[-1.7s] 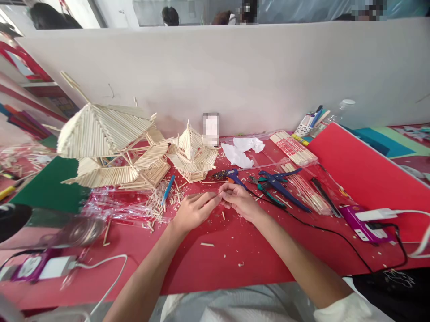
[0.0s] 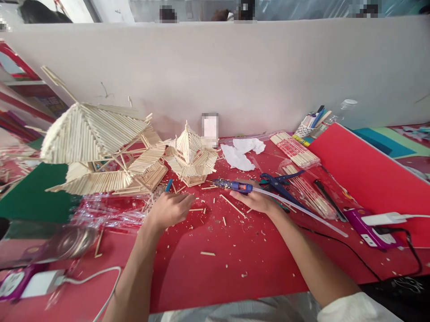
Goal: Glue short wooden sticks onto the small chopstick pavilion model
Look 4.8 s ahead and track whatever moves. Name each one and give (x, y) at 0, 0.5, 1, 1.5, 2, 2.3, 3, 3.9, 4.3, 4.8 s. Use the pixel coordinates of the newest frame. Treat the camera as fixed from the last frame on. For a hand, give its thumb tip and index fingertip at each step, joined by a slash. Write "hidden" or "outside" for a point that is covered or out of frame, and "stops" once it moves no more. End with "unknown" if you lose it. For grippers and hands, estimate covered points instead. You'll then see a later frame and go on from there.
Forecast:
short wooden stick: (198, 198) (200, 195) (201, 195) (197, 188) (201, 184) (201, 183) (202, 183) hidden hidden hidden
left hand: (186, 200)/(191, 202) (191, 199)/(195, 205) (193, 198)/(195, 204) (192, 194)/(197, 196) (196, 191)/(203, 188) (196, 189)/(202, 188) (196, 188)/(203, 185) (197, 187)/(203, 184) stops

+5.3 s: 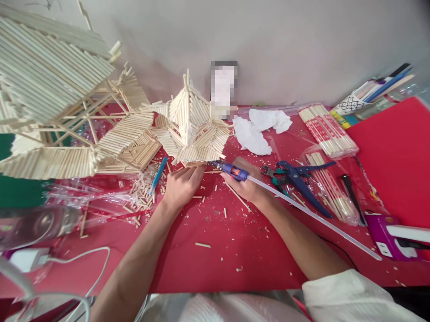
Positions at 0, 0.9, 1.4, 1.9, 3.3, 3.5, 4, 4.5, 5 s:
blue hot glue gun: (235, 171) (239, 168) (241, 165) (242, 165) (250, 156) (248, 159) (250, 165) stops
left hand: (197, 170)/(204, 169) (197, 169)/(201, 169) (197, 168)/(199, 170) (198, 167)/(197, 171) (199, 166)/(194, 169) stops
right hand: (222, 172)/(232, 178) (225, 171)/(235, 177) (226, 170)/(234, 177) (227, 170)/(234, 175) (249, 166)/(254, 162) (249, 169)/(254, 160) (215, 190)/(217, 187) (215, 191)/(212, 194) (215, 174)/(215, 174)

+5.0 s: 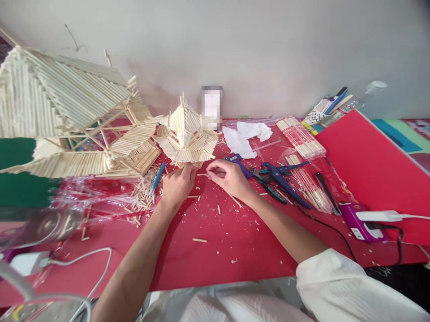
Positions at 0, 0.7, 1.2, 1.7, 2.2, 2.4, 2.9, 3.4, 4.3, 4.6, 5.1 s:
right hand: (209, 173)/(208, 173) (203, 168)/(201, 166) (199, 165)/(199, 163) (193, 163)/(199, 160) (197, 163)/(198, 157) (201, 164)/(199, 159) (205, 167)/(199, 163) (205, 168)/(198, 162) (206, 167)/(199, 162) (203, 169)/(201, 166) (199, 169)/(197, 167)

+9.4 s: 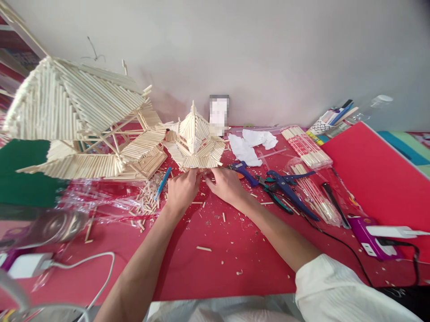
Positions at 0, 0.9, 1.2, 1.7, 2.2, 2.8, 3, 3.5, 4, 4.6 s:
left hand: (195, 174)/(194, 173) (181, 181)/(177, 185) (181, 183)/(177, 185) (182, 179)/(182, 171) (185, 175)/(182, 171) (184, 174)/(180, 172) stops

